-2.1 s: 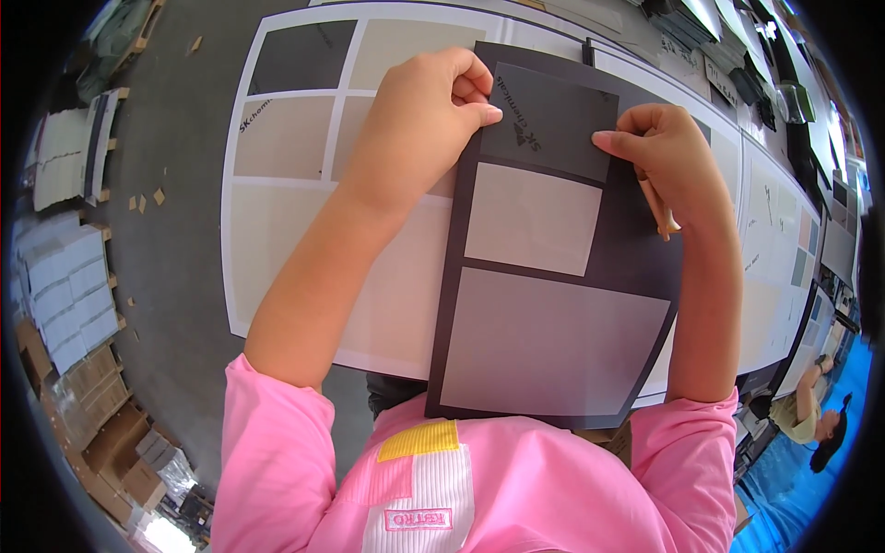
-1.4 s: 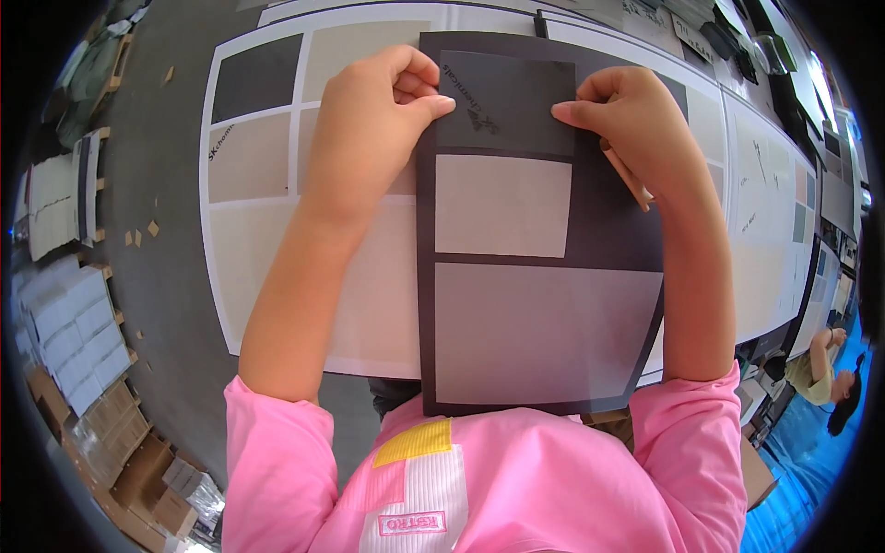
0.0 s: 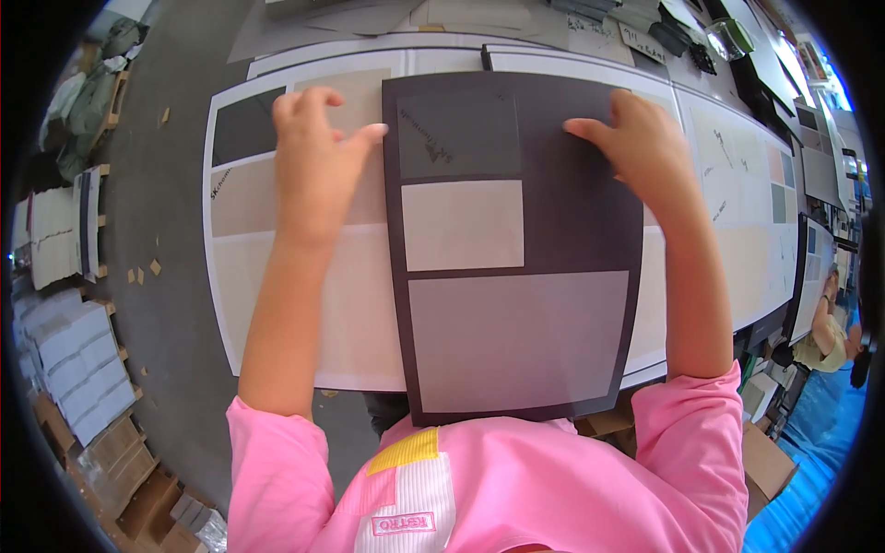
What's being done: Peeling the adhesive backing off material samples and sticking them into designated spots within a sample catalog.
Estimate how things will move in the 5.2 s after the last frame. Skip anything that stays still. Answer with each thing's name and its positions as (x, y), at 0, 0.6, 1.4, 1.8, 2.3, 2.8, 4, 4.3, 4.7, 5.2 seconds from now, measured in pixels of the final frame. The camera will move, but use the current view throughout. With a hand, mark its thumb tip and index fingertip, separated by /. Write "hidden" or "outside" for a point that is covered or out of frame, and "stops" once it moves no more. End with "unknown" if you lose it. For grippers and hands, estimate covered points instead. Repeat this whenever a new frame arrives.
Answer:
gray-beige sample: hidden outside (525, 272) (566, 374) (566, 394) (565, 389) (571, 409) (571, 407) (572, 407) (566, 389)
bunch of brown backing papers: (618, 178) (617, 243) (601, 357) (600, 417) (596, 418) (591, 411) hidden hidden hidden (639, 379)
left hand: (366, 126)/(335, 104) (542, 199)/(535, 117) (579, 342)/(474, 144) (582, 394)/(611, 279) (582, 417)/(609, 296) (578, 418)/(609, 297) (584, 429)/(613, 302) (583, 428)/(603, 301) (590, 431)/(605, 299) (582, 411)/(597, 278)
right hand: (576, 122)/(618, 132) outside (559, 285)/(563, 279) (574, 372)/(583, 365) (580, 371)/(581, 382) (578, 363)/(579, 368) (580, 369)/(580, 373) (578, 369)/(585, 379) (578, 366)/(585, 376) (602, 367)/(590, 363)

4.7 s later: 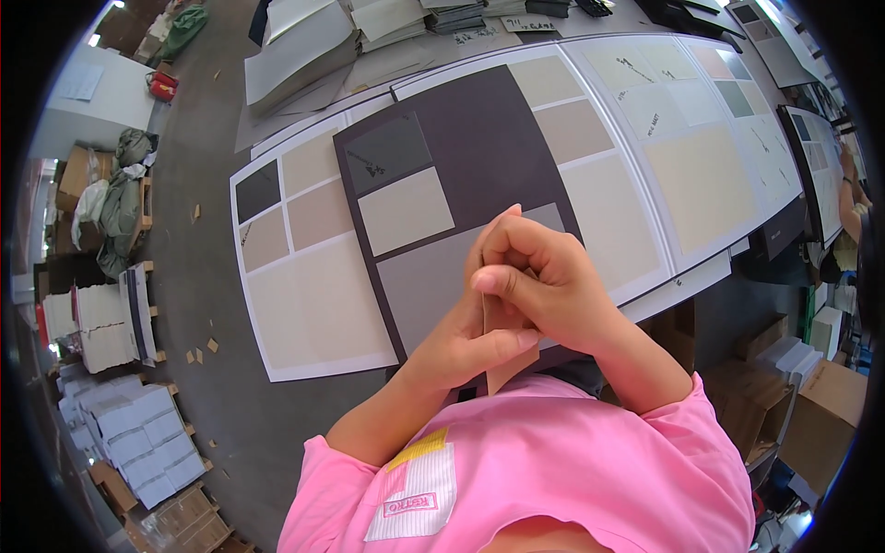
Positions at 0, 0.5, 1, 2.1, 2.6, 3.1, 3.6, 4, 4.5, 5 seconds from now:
gray-beige sample: (501, 315) (482, 294) (477, 299) (483, 300) (490, 307) (482, 301) (487, 303) (488, 308) (475, 295) (483, 303)
bunch of brown backing papers: hidden (550, 267) (541, 275) (544, 272) (535, 272) (542, 270) (541, 270) (532, 265) (543, 268) (541, 272)
left hand: (527, 336)/(515, 221) (515, 319)/(481, 199) (505, 306)/(490, 207) (501, 303)/(495, 206) (516, 304)/(496, 208) (507, 306)/(487, 207) (508, 295)/(493, 204) (514, 306)/(494, 207) (511, 309)/(476, 194) (514, 297)/(481, 198)
right hand: (482, 269)/(492, 277) (499, 261)/(490, 262) (499, 275)/(491, 285) (505, 277)/(495, 286) (496, 280)/(500, 289) (497, 273)/(495, 284) (500, 275)/(500, 289) (496, 276)/(498, 284) stops

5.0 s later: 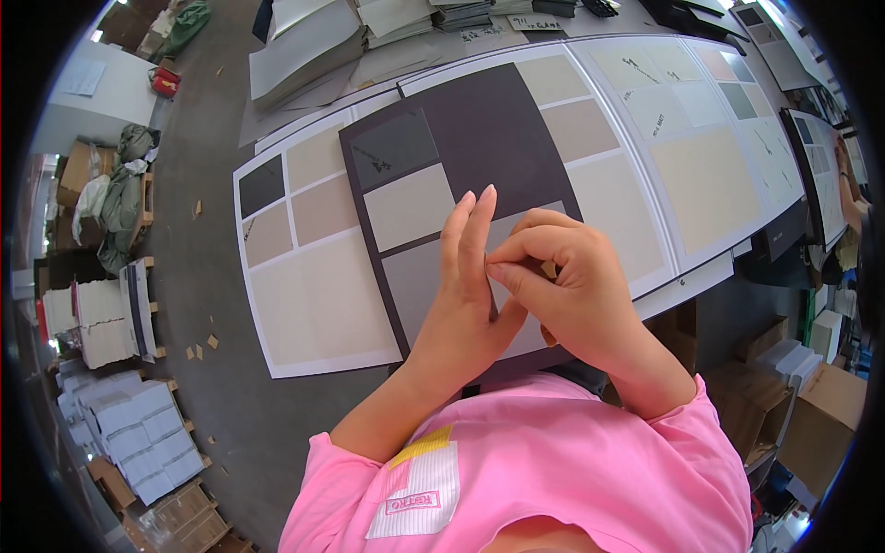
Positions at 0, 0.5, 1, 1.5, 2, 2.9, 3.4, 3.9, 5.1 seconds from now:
gray-beige sample: (491, 299) (496, 307) (501, 303) (502, 308) (505, 305) (510, 311) (512, 314) stops
left hand: (521, 293)/(490, 194) (523, 305)/(490, 201) (514, 321)/(489, 188) (519, 319)/(481, 189) (519, 327)/(487, 188) (530, 338)/(501, 193) (537, 339)/(510, 199) (536, 343)/(513, 200) (534, 352)/(521, 202)
right hand: (501, 271)/(495, 273) (501, 268)/(503, 274) (481, 252)/(490, 265) (484, 259)/(491, 268) (486, 259)/(497, 263) (487, 269)/(502, 269) (490, 262)/(505, 273) (493, 273)/(506, 278) (518, 252)/(522, 262)

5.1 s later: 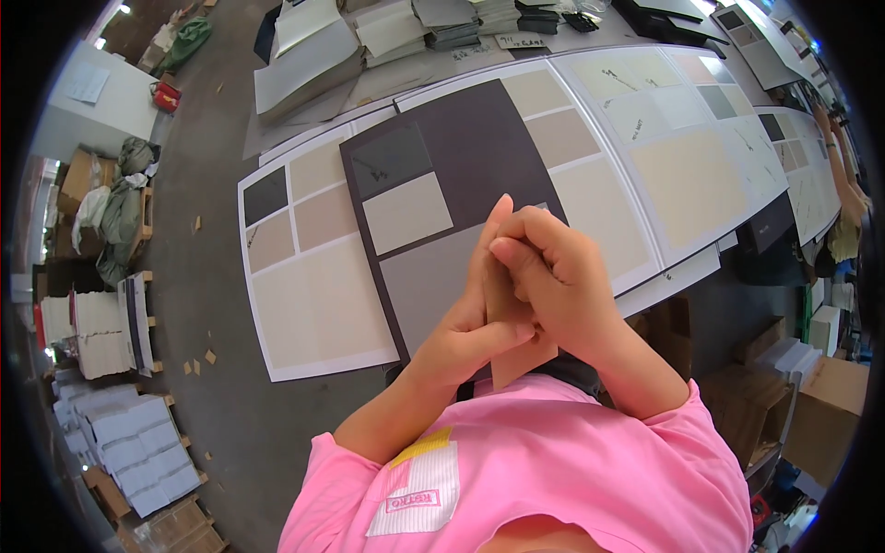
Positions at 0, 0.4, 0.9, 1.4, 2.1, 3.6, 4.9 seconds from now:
gray-beige sample: (506, 301) (498, 302) (496, 309) (498, 308) (492, 308) (564, 284) (495, 164)
bunch of brown backing papers: hidden (555, 276) (563, 281) (562, 278) (556, 285) (508, 298) (575, 200)
left hand: (523, 332)/(506, 197) (520, 317)/(484, 199) (510, 313)/(500, 211) (512, 312)/(500, 206) (512, 310)/(485, 202) (513, 277)/(505, 247) (449, 170)/(440, 175)
right hand: (504, 241)/(508, 249) (505, 283)/(499, 279) (514, 279)/(504, 287) (513, 282)/(512, 288) (512, 286)/(504, 294) (561, 219)/(549, 228) (543, 171)/(551, 172)

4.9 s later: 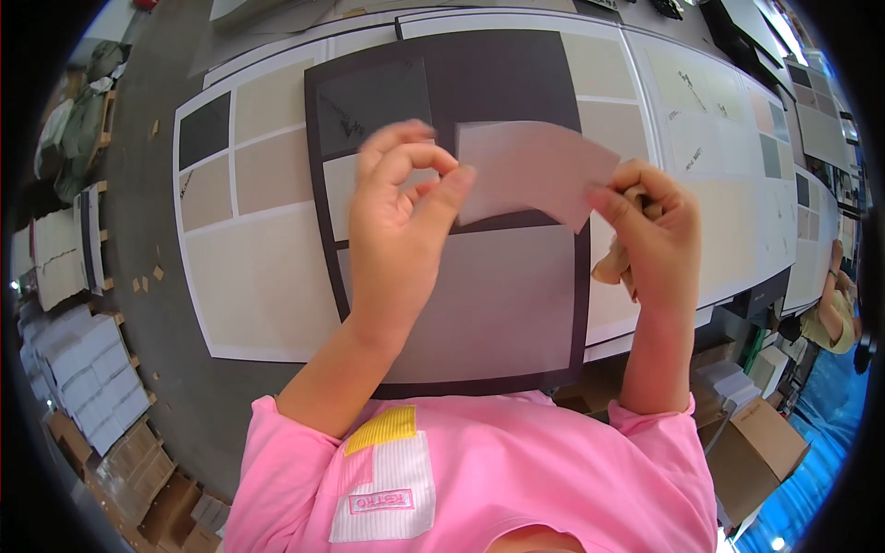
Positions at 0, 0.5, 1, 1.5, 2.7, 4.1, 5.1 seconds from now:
gray-beige sample: (532, 170) (511, 177) (515, 177) (515, 177) (519, 178) (511, 172) (511, 172)
bunch of brown backing papers: (618, 252) (624, 222) (621, 226) (618, 228) (609, 243) (711, 15) (609, 282)
left hand: (465, 166)/(448, 166) (459, 187)/(434, 137) (465, 187)/(443, 125) (465, 188)/(447, 121) (463, 190)/(443, 124) (574, 253)/(567, 163) (545, 311)/(542, 189)
right hand: (591, 195)/(600, 200) (571, 168)/(590, 175) (574, 170)/(597, 179) (571, 172)/(593, 179) (568, 176)/(579, 181) outside (556, 261)/(552, 258)

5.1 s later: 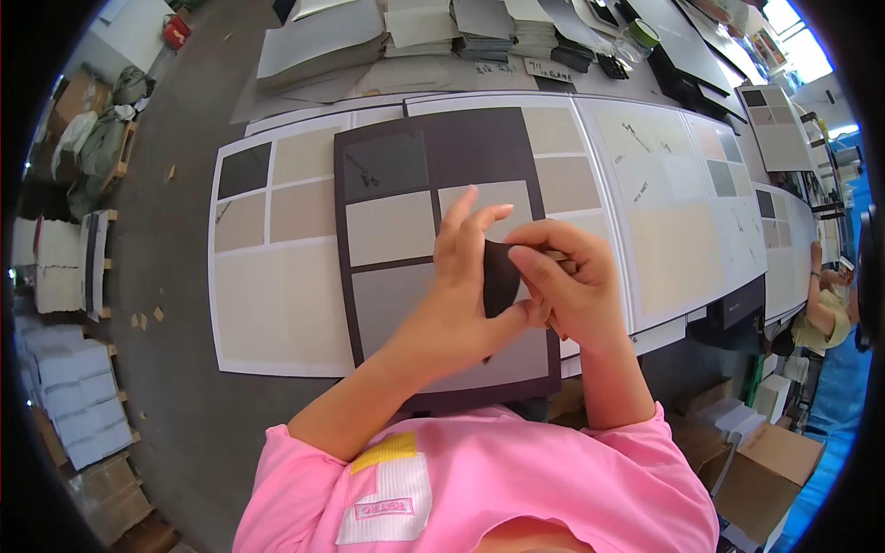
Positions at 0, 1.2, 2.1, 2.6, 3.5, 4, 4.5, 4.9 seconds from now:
dark brown sample: (501, 281) (503, 320) (500, 326) (505, 329) (495, 314) (549, 302) (512, 202) (482, 140)
bunch of brown backing papers: (559, 268) (541, 283) (542, 284) (545, 289) (552, 300) (564, 263) (591, 268) (572, 189)
left hand: (516, 307)/(503, 210) (545, 347)/(529, 220) (545, 349)/(530, 221) (545, 355)/(532, 228) (528, 337)/(513, 220) (484, 296)/(500, 287) (459, 193)/(439, 191) (432, 126)/(414, 121)
right hand: (516, 256)/(514, 256) (500, 275)/(506, 288) (493, 280)/(506, 291) (498, 285)/(509, 294) (519, 299)/(515, 301) (603, 237)/(591, 241) (592, 239)/(569, 220) (531, 139)/(540, 146)

